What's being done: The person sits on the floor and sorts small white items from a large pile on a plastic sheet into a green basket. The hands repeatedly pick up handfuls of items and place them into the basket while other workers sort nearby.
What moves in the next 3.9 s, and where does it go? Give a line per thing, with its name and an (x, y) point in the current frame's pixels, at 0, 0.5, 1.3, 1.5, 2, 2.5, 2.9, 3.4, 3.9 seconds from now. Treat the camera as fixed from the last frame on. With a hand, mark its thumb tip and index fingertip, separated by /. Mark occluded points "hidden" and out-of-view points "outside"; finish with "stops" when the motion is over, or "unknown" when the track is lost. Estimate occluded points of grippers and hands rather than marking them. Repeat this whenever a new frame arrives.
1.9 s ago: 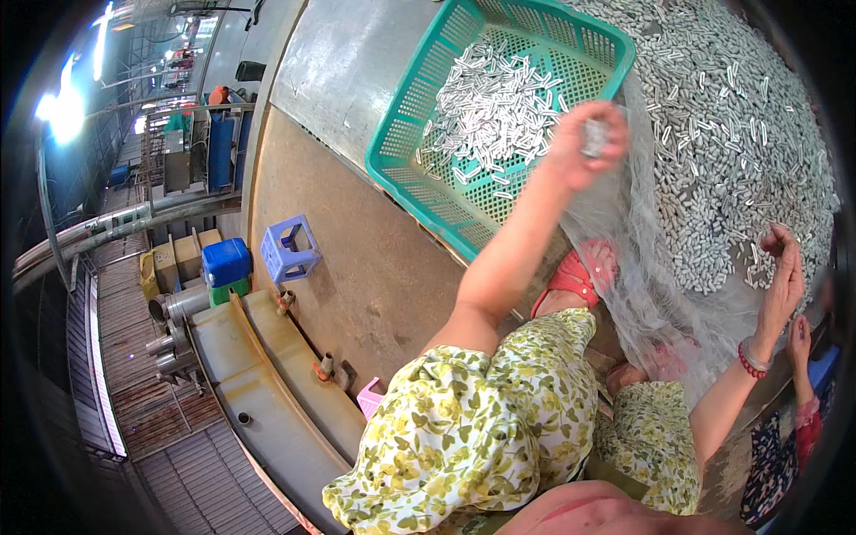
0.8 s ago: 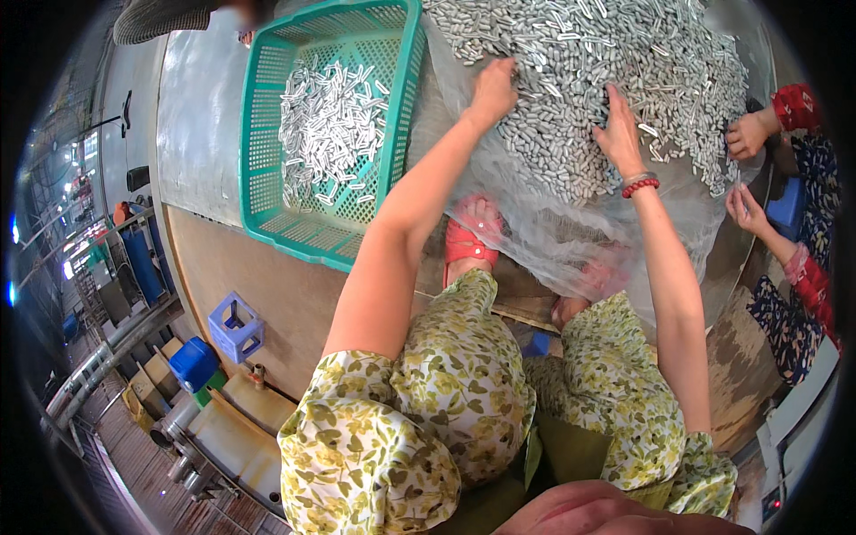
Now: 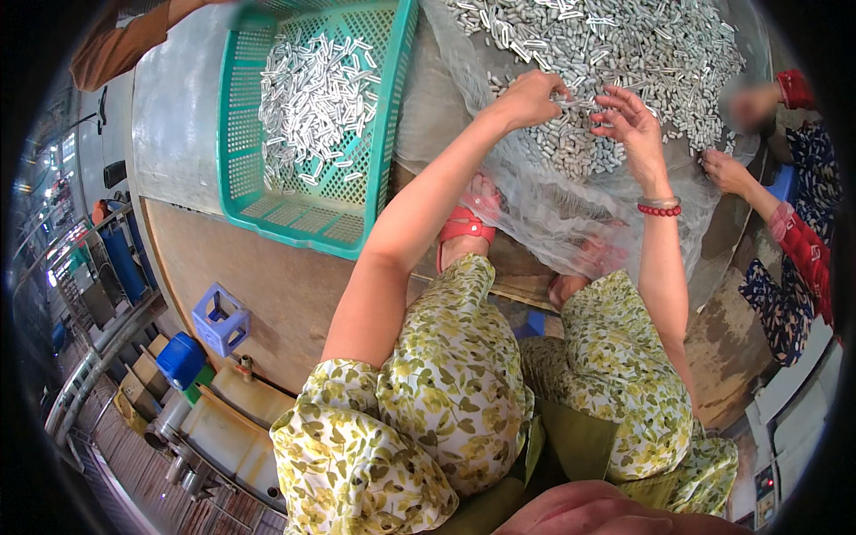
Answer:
handful of small white pieces: hidden hidden hidden (560, 93) (538, 60) (534, 67) (531, 73) (531, 68) (531, 64)
small bunch of white pieces: hidden hidden (647, 101) (642, 113) (633, 112) (624, 110) (626, 112) (629, 115) (631, 118)
left hand: (557, 108)/(562, 91) (562, 104)/(568, 67) (552, 118)/(562, 107) (558, 101)/(548, 90) (543, 60)/(549, 55) (543, 103)/(529, 92) (542, 55)/(546, 77) (558, 102)/(547, 90) (533, 34)/(550, 48)
right hand: (610, 111)/(604, 90) (591, 124)/(592, 114) (652, 112)/(649, 98) (649, 115)/(644, 101) (570, 96)/(576, 87) (631, 102)/(625, 99) (581, 106)/(594, 99) (595, 107)/(606, 105) (638, 116)/(631, 116)

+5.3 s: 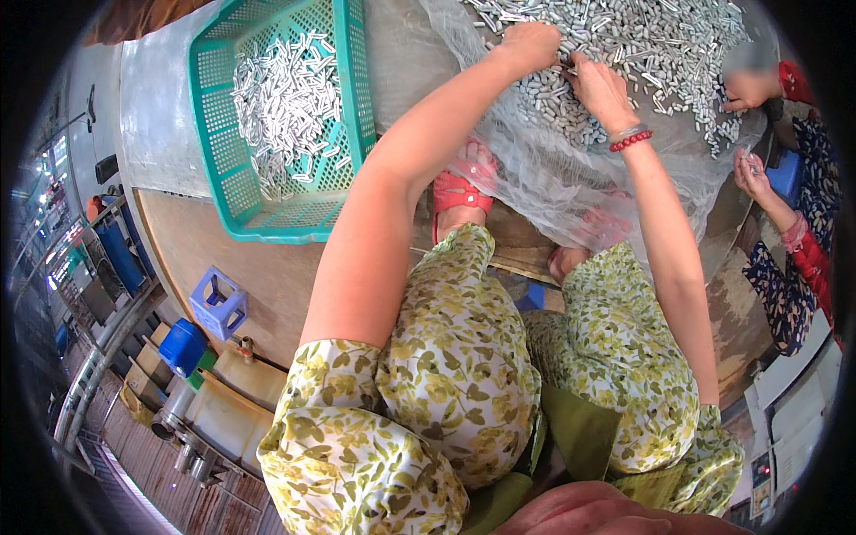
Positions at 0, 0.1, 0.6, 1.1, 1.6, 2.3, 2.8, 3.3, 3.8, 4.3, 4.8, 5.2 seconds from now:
handful of small white pieces: hidden hidden hidden hidden hidden hidden hidden (540, 35) (566, 26) (551, 24) (536, 24) (547, 63)
small bunch of white pieces: hidden hidden hidden (653, 103) (590, 95) hidden hidden (672, 113) (657, 91) (642, 71) (627, 53) hidden
left hand: (554, 60)/(546, 47) (548, 64)/(539, 49) (540, 55)/(536, 49) (542, 56)/(535, 47) (574, 52)/(576, 59) (564, 31)/(555, 37) (561, 75)/(557, 67) (556, 48)/(549, 43) outside/(597, 17) (570, 50)/(563, 47) outside/(567, 8) (548, 21)/(580, 44)
right hand: (569, 72)/(576, 68) (572, 79)/(580, 73) (572, 80)/(580, 72) (659, 91)/(653, 100) (574, 95)/(576, 82) (606, 106)/(615, 104) (615, 99)/(621, 97) (681, 101)/(669, 107) (608, 93)/(612, 92) (638, 65)/(635, 77) (631, 55)/(625, 57) (578, 62)/(568, 28)

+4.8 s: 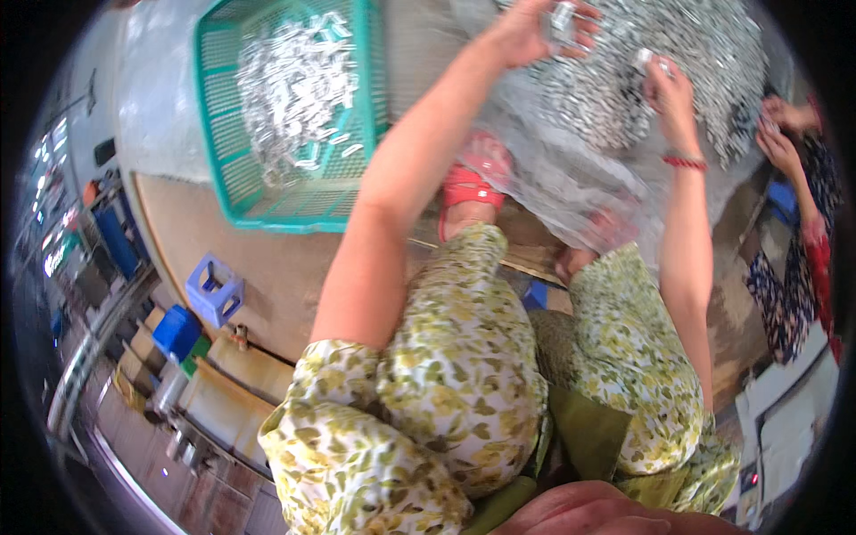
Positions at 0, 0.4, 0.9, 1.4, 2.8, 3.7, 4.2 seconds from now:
handful of small white pieces: (562, 24) (572, 65) (255, 93) hidden hidden hidden hidden
left hand: outside/(593, 12) (574, 23)/(603, 48) (236, 68)/(256, 60) (582, 78)/(587, 68) (571, 58)/(566, 41) (544, 38)/(534, 29) (553, 35)/(549, 35)
right hand: (651, 64)/(644, 65) (605, 68)/(598, 33) (593, 100)/(583, 76) (637, 99)/(632, 75) (638, 76)/(636, 68) (618, 90)/(611, 86) (659, 80)/(653, 67)

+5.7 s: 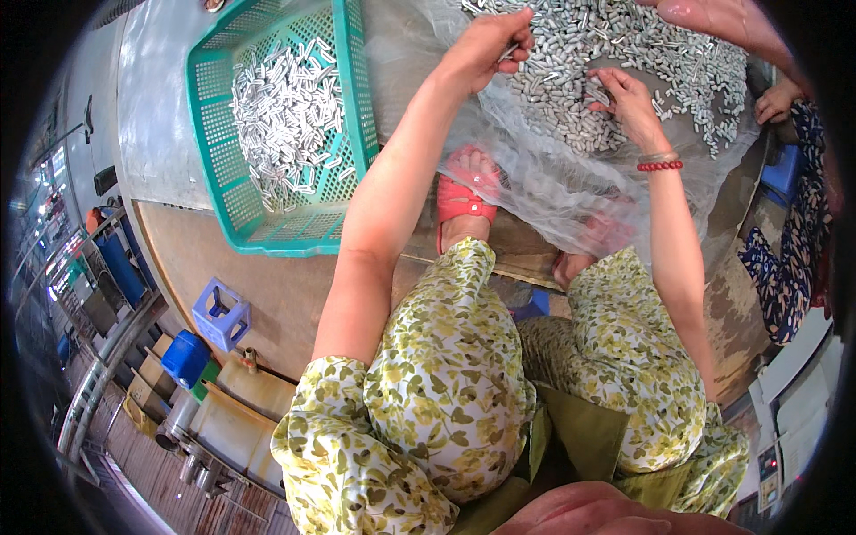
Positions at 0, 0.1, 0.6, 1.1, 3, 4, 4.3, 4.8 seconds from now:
small bunch of white pieces: (598, 91) (602, 94) (599, 89) (663, 98) hidden hidden hidden hidden
left hand: (524, 22)/(526, 40) (552, 47)/(536, 54) (529, 77)/(515, 67) (430, 37)/(410, 27) unknown
right hand: (600, 74)/(590, 72) (607, 79)/(597, 73) (601, 100)/(602, 66) (671, 100)/(658, 81) (783, 237)/(792, 210) (595, 87)/(581, 49) (595, 90)/(589, 75) (608, 78)/(615, 57)

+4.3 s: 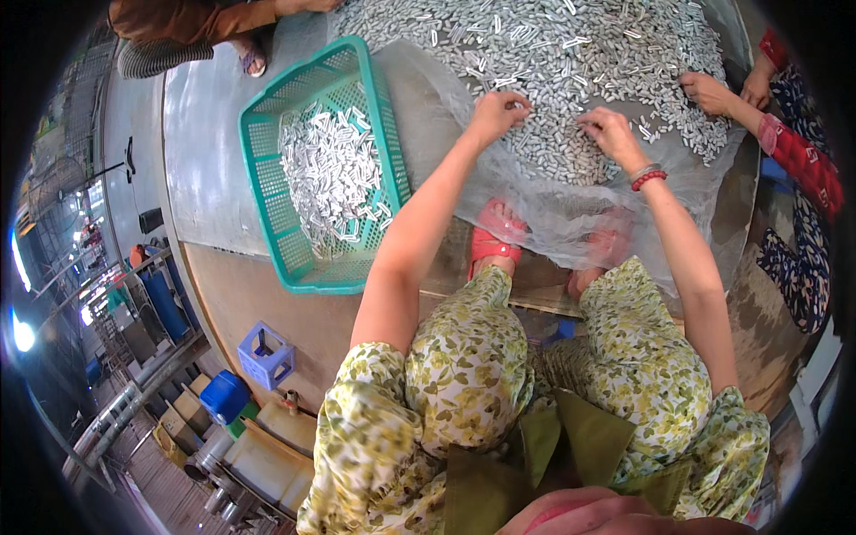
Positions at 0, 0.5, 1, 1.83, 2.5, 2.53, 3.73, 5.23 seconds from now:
small bunch of white pieces: hidden hidden hidden hidden (620, 125) (620, 125) hidden (601, 108)
left hand: (530, 117)/(531, 110) (521, 111)/(512, 103) (522, 128)/(514, 123) (535, 115)/(522, 114) (506, 70)/(525, 90) (501, 66)/(522, 87) (517, 88)/(522, 92) (526, 106)/(523, 106)
right hand: (588, 129)/(581, 116) (596, 115)/(599, 94) (584, 130)/(583, 122) (589, 140)/(597, 131) (602, 102)/(613, 125) (606, 98)/(616, 122) (594, 117)/(601, 123) (604, 111)/(597, 98)

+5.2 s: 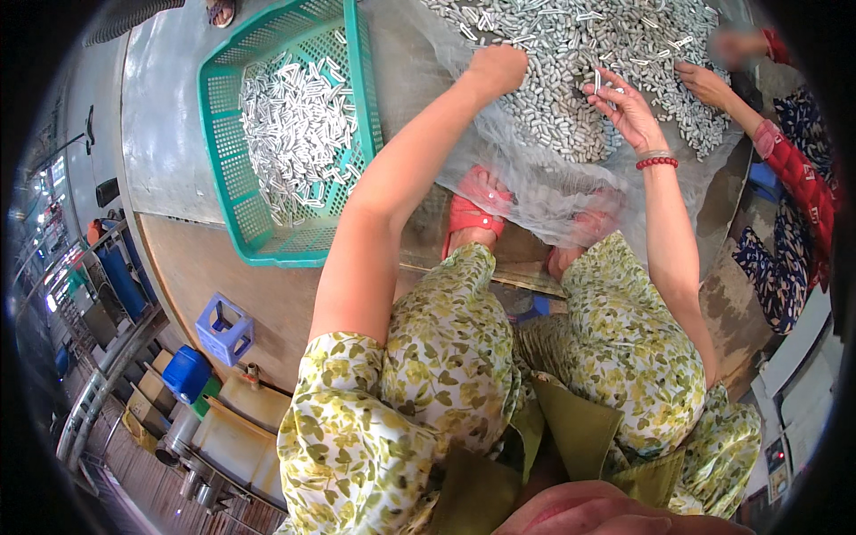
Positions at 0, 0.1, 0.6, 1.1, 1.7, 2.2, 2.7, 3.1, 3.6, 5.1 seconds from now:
handful of small white pieces: hidden hidden hidden hidden (469, 25) (459, 35) (450, 44) (459, 44) (472, 45) (548, 103)
small bunch of white pieces: (599, 84) (600, 84) hidden hidden (646, 85) (643, 87) (640, 89) hidden hidden hidden
left hand: (519, 72)/(515, 71) (514, 80)/(516, 79) (508, 28)/(509, 39) (527, 31)/(517, 33) (472, 10)/(493, 21) (523, 71)/(517, 64) (458, 22)/(468, 40) (488, 59)/(482, 54) (484, 27)/(500, 36) (540, 59)/(578, 78)
right hand: (603, 88)/(595, 74) (606, 88)/(595, 74) (583, 67)/(595, 56) (583, 84)/(592, 88) (639, 85)/(625, 80) (579, 86)/(579, 80) (637, 65)/(634, 80) (592, 47)/(594, 38) (573, 80)/(579, 87) (564, 83)/(556, 69)

